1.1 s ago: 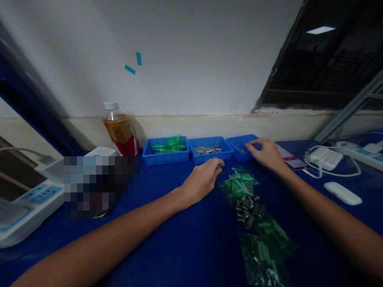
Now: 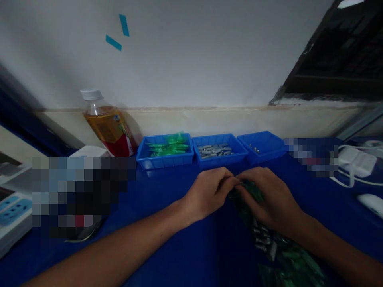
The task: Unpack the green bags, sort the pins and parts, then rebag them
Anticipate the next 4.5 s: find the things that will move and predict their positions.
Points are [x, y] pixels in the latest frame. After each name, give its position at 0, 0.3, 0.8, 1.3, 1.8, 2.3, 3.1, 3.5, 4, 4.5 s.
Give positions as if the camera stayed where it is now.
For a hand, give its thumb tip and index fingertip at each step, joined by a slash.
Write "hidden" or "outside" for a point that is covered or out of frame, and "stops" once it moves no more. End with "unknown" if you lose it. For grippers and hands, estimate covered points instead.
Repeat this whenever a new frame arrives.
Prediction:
grey metal pin: [237, 181] [236, 180] [242, 182] [240, 181] [238, 183] [240, 181] [273, 146] [251, 146] [218, 144] hidden
green plastic bag of parts: [251, 205] [251, 205] [251, 205] [251, 205] [251, 205] [251, 205] [251, 205] [251, 205] [247, 199] [235, 185]
left hand: [236, 179]/[234, 185] [235, 184]/[238, 175] [238, 183]/[236, 184] [237, 183]/[236, 182] [236, 186]/[238, 181] [237, 187]/[239, 178] [254, 231]/[252, 212] [253, 230]/[253, 198] [240, 212]/[251, 187] [225, 192]/[239, 170]
right hand: [240, 187]/[237, 181] [245, 182]/[240, 184] [243, 187]/[239, 183] [243, 189]/[240, 181] [247, 185]/[241, 184] [247, 186]/[244, 188] [278, 146]/[275, 153] [252, 147]/[252, 148] [219, 143]/[220, 142] [231, 151]/[231, 150]

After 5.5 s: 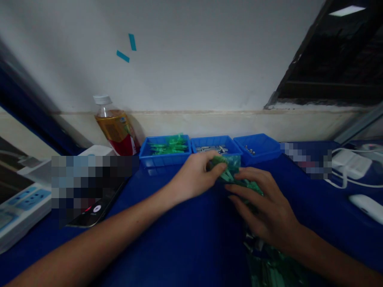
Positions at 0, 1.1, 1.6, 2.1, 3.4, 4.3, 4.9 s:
green plastic bag of parts: [226, 166] hidden [239, 195] [213, 190] [226, 196] [231, 195] [224, 192]
left hand: [222, 161]/[222, 166] [244, 201]/[244, 193] [224, 190]/[225, 190] [223, 197]/[220, 191] [217, 212]/[228, 207] [215, 201]/[224, 200] [221, 191]/[223, 201]
right hand: [239, 198]/[229, 190] outside/[234, 244] [251, 195]/[242, 192] [239, 218]/[229, 211] [239, 206]/[229, 197] [246, 201]/[233, 192] [250, 209]/[228, 198]

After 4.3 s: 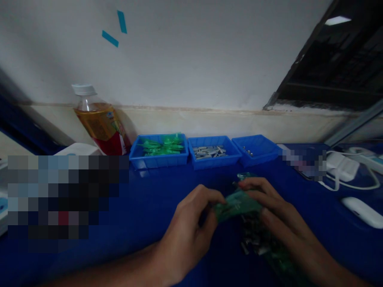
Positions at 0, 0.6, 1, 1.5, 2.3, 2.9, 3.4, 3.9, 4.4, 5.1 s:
green plastic bag of parts: [238, 206] [228, 201] [175, 121] [155, 143] hidden hidden hidden hidden hidden hidden
green plastic bag of parts: [247, 179] [247, 179] [247, 179] [247, 179] [243, 192] [243, 210] [237, 212] stops
left hand: [216, 209]/[226, 208] [223, 199]/[224, 209] [171, 127]/[170, 126] [149, 139]/[156, 138] [272, 268]/[263, 228] [221, 188]/[228, 187] [224, 174]/[223, 171] [225, 177]/[222, 182] [223, 178]/[224, 179] [222, 178]/[224, 180]
right hand: [252, 211]/[236, 199] [253, 218]/[231, 206] [254, 223]/[238, 210] [248, 225]/[233, 211] [246, 192]/[241, 183] [241, 201]/[238, 198] [227, 179]/[225, 178] [226, 182]/[225, 176] [228, 178]/[225, 181] [228, 181]/[225, 180]

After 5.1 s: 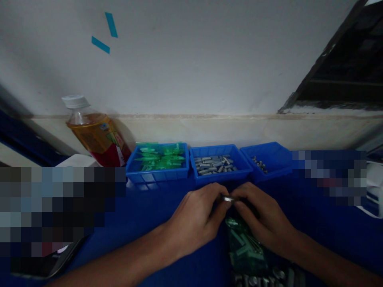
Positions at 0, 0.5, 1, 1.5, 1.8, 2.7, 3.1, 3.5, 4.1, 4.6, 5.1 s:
green plastic bag of parts: [246, 249] [246, 249] [247, 235] [241, 224] [251, 227] [161, 140] [179, 153] hidden hidden hidden hidden
grey metal pin: [229, 199] [234, 171] [201, 161] hidden hidden hidden hidden hidden hidden hidden hidden
green plastic bag of parts: hidden hidden hidden [265, 237] [266, 238] [267, 243] [269, 241] [253, 227] [260, 240] [280, 250] [212, 183]
left hand: [228, 202]/[231, 204] [237, 222]/[235, 212] [238, 229]/[235, 217] [237, 228]/[233, 209] [240, 225]/[243, 226] [163, 139]/[164, 131] [174, 153]/[176, 148] [197, 174]/[193, 161] [258, 234]/[250, 238] outside [207, 191]/[202, 185]
right hand: [236, 204]/[232, 203] [237, 175]/[235, 175] [199, 160]/[201, 161] [228, 179]/[222, 172] [279, 222]/[268, 243] [277, 260]/[264, 239] [281, 266]/[266, 246] [263, 237]/[259, 208] [284, 258]/[269, 261] [296, 264]/[271, 256] outside/[278, 286]

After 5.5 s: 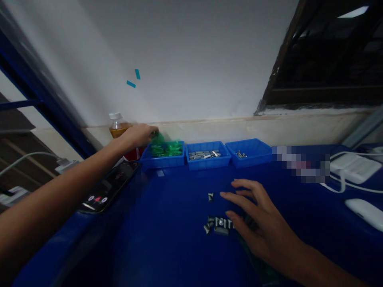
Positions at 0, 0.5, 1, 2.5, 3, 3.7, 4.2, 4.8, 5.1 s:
green plastic bag of parts: [159, 141] [160, 146] [162, 149] hidden hidden hidden hidden hidden hidden
small silver screw: [211, 195] [211, 195] [211, 195] [205, 179] [220, 156] hidden hidden hidden hidden
small silver screw: [210, 198] [210, 198] [210, 198] hidden hidden [210, 181] [212, 182] [212, 184] [237, 148]
left hand: [153, 138]/[158, 135] [154, 141]/[160, 140] [155, 149]/[159, 149] [211, 183]/[212, 183] [213, 192]/[220, 178] [210, 185]/[210, 182] [207, 184]/[211, 183] [209, 183]/[211, 188] [219, 224]/[221, 202]
right hand: [232, 212]/[221, 195] [230, 211]/[221, 194] [227, 216]/[219, 202] [214, 182]/[214, 189] [228, 160]/[232, 161] [219, 176]/[218, 170] [213, 187]/[211, 188] [216, 191]/[210, 186] [236, 150]/[239, 153]

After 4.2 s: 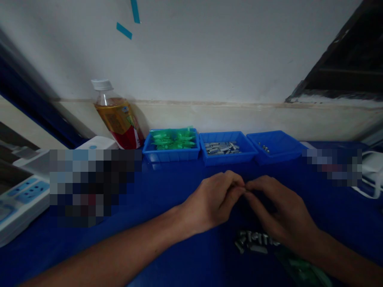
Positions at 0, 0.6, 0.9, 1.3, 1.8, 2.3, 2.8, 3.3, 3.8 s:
small silver screw: [245, 187] [245, 191] [275, 145] [267, 143] hidden hidden hidden hidden hidden
left hand: [241, 192]/[244, 189] [245, 191]/[244, 196] [265, 250]/[258, 215] [254, 230]/[252, 214] [235, 198]/[235, 196] [244, 199]/[241, 198] [242, 200]/[245, 198] [245, 204]/[249, 188] [246, 200]/[242, 203]
right hand: [248, 195]/[245, 196] [250, 200]/[243, 194] [276, 147]/[276, 151] [265, 141]/[271, 144] [255, 194]/[249, 189] [247, 203]/[245, 201] [252, 199]/[249, 200] [257, 197]/[252, 200] [253, 203]/[248, 197]

